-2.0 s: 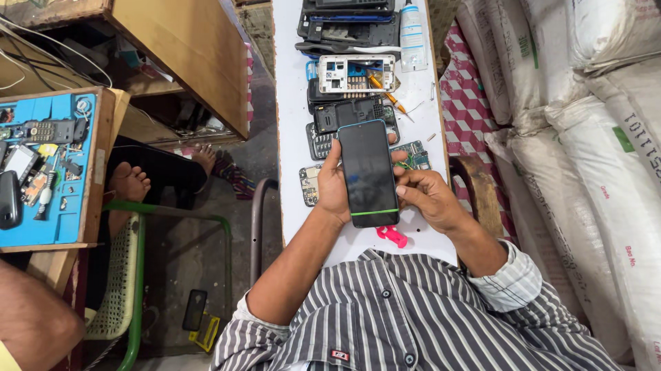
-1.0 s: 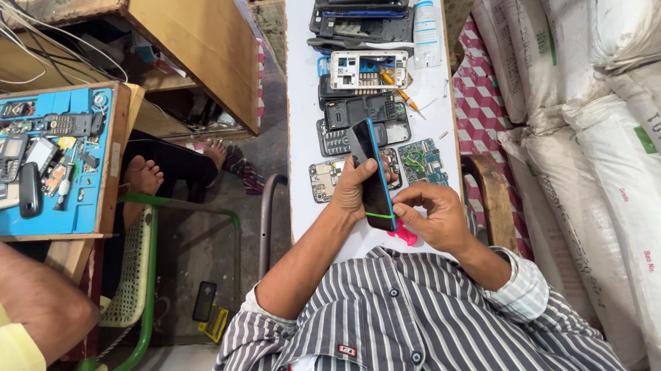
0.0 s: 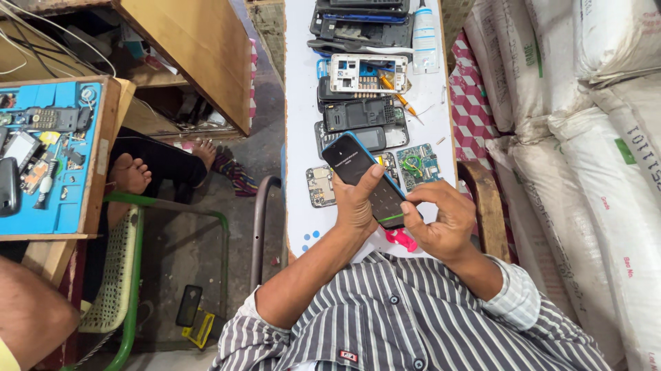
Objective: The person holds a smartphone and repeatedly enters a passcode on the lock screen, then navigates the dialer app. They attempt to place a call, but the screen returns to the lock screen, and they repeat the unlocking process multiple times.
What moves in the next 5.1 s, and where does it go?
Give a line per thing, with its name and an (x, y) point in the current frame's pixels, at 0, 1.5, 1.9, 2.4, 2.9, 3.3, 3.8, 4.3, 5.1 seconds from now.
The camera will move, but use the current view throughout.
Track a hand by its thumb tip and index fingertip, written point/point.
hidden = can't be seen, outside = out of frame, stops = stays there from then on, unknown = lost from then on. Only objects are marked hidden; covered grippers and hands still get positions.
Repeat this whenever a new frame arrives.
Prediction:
blue-edged smartphone with green band: (366, 180) (375, 181) (378, 181) (381, 189) (380, 191) (378, 190) (380, 193) (396, 180) (410, 161)
left hand: (381, 166)/(369, 160) (393, 173)/(387, 162) (394, 172)/(386, 158) (385, 164)/(372, 146) (388, 165)/(375, 150) (385, 165)/(370, 149) (390, 170)/(370, 153) (394, 164)/(377, 135) (384, 154)/(393, 141)
right hand: (404, 203)/(413, 193) (404, 198)/(405, 184) (404, 196)/(406, 178) (409, 198)/(409, 181) (409, 201)/(405, 182) (407, 200)/(403, 182) (408, 195)/(406, 185) (407, 190)/(410, 163) (418, 173)/(410, 153)

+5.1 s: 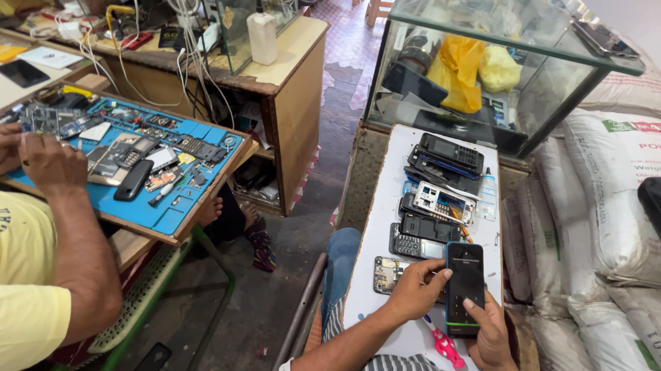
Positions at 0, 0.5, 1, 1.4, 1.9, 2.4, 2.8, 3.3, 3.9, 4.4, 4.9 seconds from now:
blue-edged smartphone with green band: (465, 289) (464, 292) (463, 293) (464, 294) (453, 293) (459, 298) (462, 300) stops
left hand: (448, 273)/(456, 266) (451, 275)/(462, 280) (449, 273)/(458, 275) (445, 271)/(459, 277) (434, 276)/(443, 284) (440, 277)/(449, 284) (442, 278)/(455, 284) stops
right hand: (468, 303)/(462, 283) (466, 306)/(461, 286) (465, 305)/(459, 287) (467, 307)/(470, 279) (453, 305)/(471, 265) (460, 317)/(473, 274) (462, 316)/(479, 274) stops

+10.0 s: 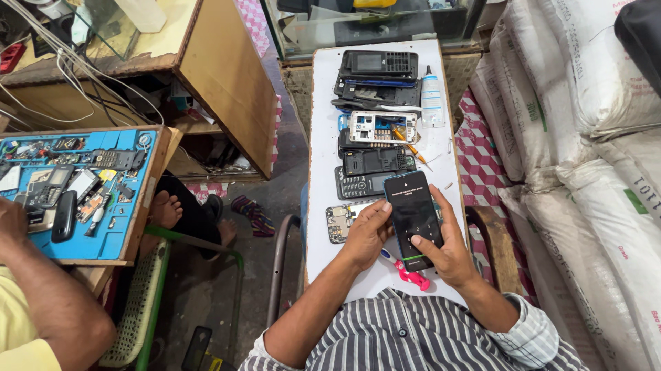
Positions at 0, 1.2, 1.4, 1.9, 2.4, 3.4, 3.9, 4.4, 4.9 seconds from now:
blue-edged smartphone with green band: (413, 221) (409, 214) (409, 214) (410, 214) (402, 208) (406, 211) (414, 214) stops
left hand: (388, 203)/(404, 204) (383, 203)/(400, 199) (382, 204)/(398, 199) (384, 205)/(400, 201) (376, 203)/(390, 193) (396, 220)/(399, 195) (398, 242)/(401, 193) (401, 241)/(403, 192) (405, 233)/(399, 192)
right hand: (415, 238)/(432, 188) (414, 247)/(430, 191) (415, 247)/(429, 191) (419, 244)/(427, 197) (415, 252)/(416, 206) (421, 249)/(417, 205) (430, 229)/(415, 208) (435, 218)/(414, 213) (422, 227)/(409, 213)

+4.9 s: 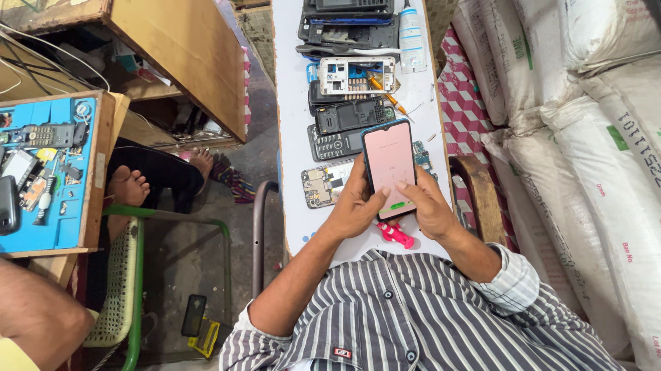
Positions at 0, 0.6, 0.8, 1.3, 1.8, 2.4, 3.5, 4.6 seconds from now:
left hand: (386, 190)/(377, 145) (386, 195)/(375, 143) (385, 196)/(374, 143) (374, 200)/(373, 143) (386, 199)/(373, 144) (387, 199)/(374, 142) (340, 175)/(363, 142) (362, 172)/(368, 140)
right hand: (403, 182)/(389, 167) (409, 179)/(389, 164) (409, 177)/(388, 163) (403, 191)/(388, 163) (398, 192)/(388, 165) (407, 191)/(390, 163) (400, 198)/(385, 164) (403, 200)/(392, 160)

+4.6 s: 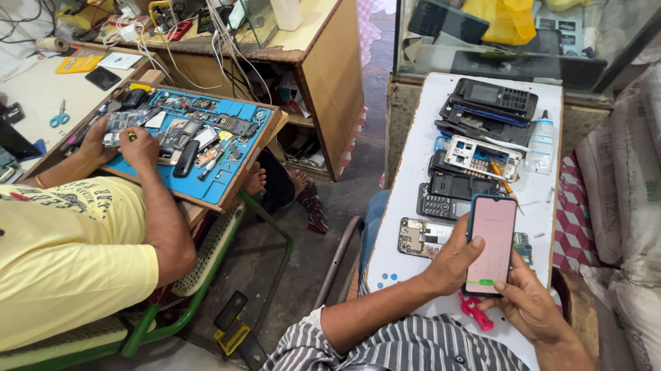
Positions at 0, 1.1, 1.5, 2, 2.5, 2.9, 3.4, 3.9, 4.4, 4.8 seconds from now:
blue-edged smartphone with green band: (490, 245) (456, 233) (457, 233) (459, 234) (464, 238) (460, 234) (461, 236) (463, 236) (452, 229) (459, 232)
left hand: (479, 236)/(488, 212) (420, 196)/(483, 204) (423, 195)/(487, 204) (425, 195)/(489, 204) (430, 199)/(494, 209) (418, 209)/(479, 202) (423, 224)/(475, 204) (423, 228)/(476, 206) (408, 200)/(469, 193) (430, 201)/(481, 197)
right hand: (498, 281)/(496, 241) (482, 291)/(491, 267) (482, 289)/(489, 275) (482, 289)/(489, 277) (489, 289)/(500, 263) (468, 290)/(498, 243) (457, 283)/(485, 245) (464, 285)/(487, 241) (479, 286)/(481, 248) (482, 283)/(493, 262)

